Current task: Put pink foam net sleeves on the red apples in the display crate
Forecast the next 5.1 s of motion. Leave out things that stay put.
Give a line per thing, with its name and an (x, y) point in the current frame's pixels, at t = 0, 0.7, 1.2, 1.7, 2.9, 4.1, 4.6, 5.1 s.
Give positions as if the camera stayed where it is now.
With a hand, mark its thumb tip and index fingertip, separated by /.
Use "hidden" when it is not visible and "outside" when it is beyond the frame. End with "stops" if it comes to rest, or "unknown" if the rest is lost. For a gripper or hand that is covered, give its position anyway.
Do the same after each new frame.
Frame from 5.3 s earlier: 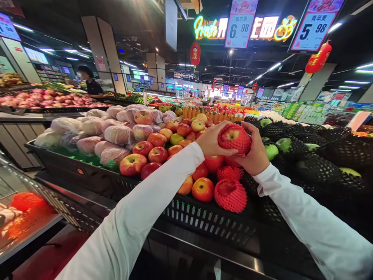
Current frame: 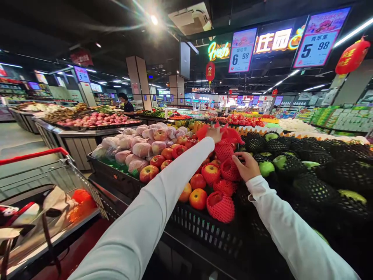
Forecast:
pink foam net sleeve: (229, 136) (223, 147) (224, 147) (222, 148) (217, 148) (216, 152) (219, 146) (221, 139)
pink foam net sleeve: hidden hidden (198, 143) (199, 143) (178, 151) stops
left hand: (222, 132)/(221, 130) (214, 150)/(221, 142) (210, 142)/(211, 144) (192, 142)/(193, 137) unknown
right hand: (232, 156)/(233, 157) (234, 146)/(236, 147) (244, 139)/(240, 144) (232, 137)/(236, 141) (218, 150)/(219, 142) (212, 151)/(221, 145) (217, 144)/(221, 145) (226, 136)/(223, 140)

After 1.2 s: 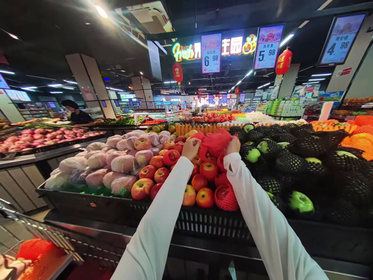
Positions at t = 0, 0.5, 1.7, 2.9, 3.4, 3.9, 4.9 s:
pink foam net sleeve: (216, 143) (214, 144) (209, 145) (209, 149) (212, 143) (213, 137) (206, 140)
pink foam net sleeve: (199, 143) (201, 143) (181, 155) stops
left hand: (201, 141)/(202, 143) (183, 144)/(183, 139) unknown
right hand: (232, 133)/(229, 138) (222, 133)/(226, 136) (211, 147)/(210, 140) (206, 149)/(212, 143) (210, 142)/(213, 142) (217, 133)/(214, 137) (198, 153)/(206, 130)

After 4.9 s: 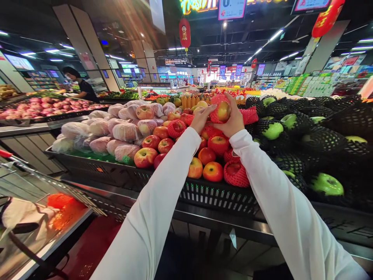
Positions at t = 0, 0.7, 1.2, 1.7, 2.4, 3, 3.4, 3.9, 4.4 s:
yellow-red apple: (222, 111) (228, 113) (235, 110) (242, 108) (234, 109) (229, 110) (230, 110) (232, 109) (228, 107)
pink foam net sleeve: (219, 107) (223, 111) (230, 108) (238, 105) (229, 108) (224, 109) (224, 109) (227, 108) (223, 106)
dark red apple: hidden hidden hidden hidden hidden hidden hidden (198, 139) (202, 125)
pink foam net sleeve: (186, 119) (186, 119) (204, 114) (199, 124) (199, 124) (199, 124) (199, 124) (203, 127) (200, 116)
left hand: (218, 104)/(219, 109) (215, 105)/(210, 104) (198, 117)/(200, 110) (210, 135)/(207, 127) (204, 138)/(201, 135) (205, 147)/(200, 139) (206, 148)/(200, 135) (207, 139)/(202, 127) (210, 122)/(198, 120)
right hand: (208, 123)/(220, 93) (213, 119)/(230, 106) unknown

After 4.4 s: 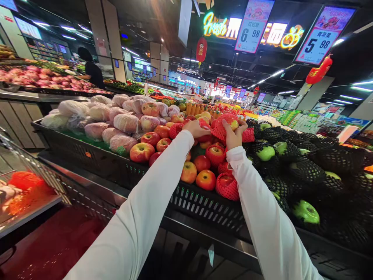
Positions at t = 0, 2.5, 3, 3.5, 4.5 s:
dark red apple: (203, 134) (209, 123) (208, 117) (212, 117) (219, 120)
left hand: (212, 133)/(200, 128) (210, 111)/(209, 116) (205, 105)/(209, 110) (211, 109)/(212, 110) (221, 118)/(221, 121)
right hand: (224, 121)/(237, 122) (222, 125)/(219, 129) (227, 119)/(225, 132) (212, 135)/(218, 126) (215, 134)/(223, 121)

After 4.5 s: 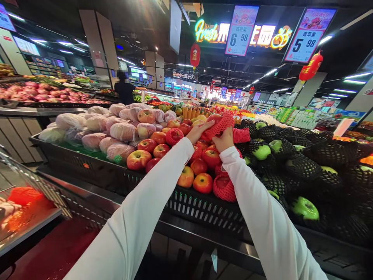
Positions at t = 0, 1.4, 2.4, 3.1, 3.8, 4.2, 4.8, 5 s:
dark red apple: (213, 123) (216, 135) (204, 119) (213, 125) (230, 123) (237, 124) (233, 124) (232, 124)
pink foam net sleeve: (221, 125) (224, 129) (207, 122) (213, 126) (230, 123) (237, 124) (233, 124) (232, 124)
left hand: (214, 120)/(215, 123) (214, 123)/(218, 130) (195, 108)/(208, 114) (209, 116)/(213, 120) (191, 119)/(189, 112) (204, 147)/(205, 140) (205, 147)/(202, 140) (206, 133)/(198, 128)
right hand: (211, 136)/(218, 123) (216, 134)/(226, 126) (221, 125)/(219, 121) (202, 134)/(223, 113) (218, 124)/(238, 118) (226, 121)/(250, 119) (222, 123)/(248, 120) (218, 125)/(243, 120)

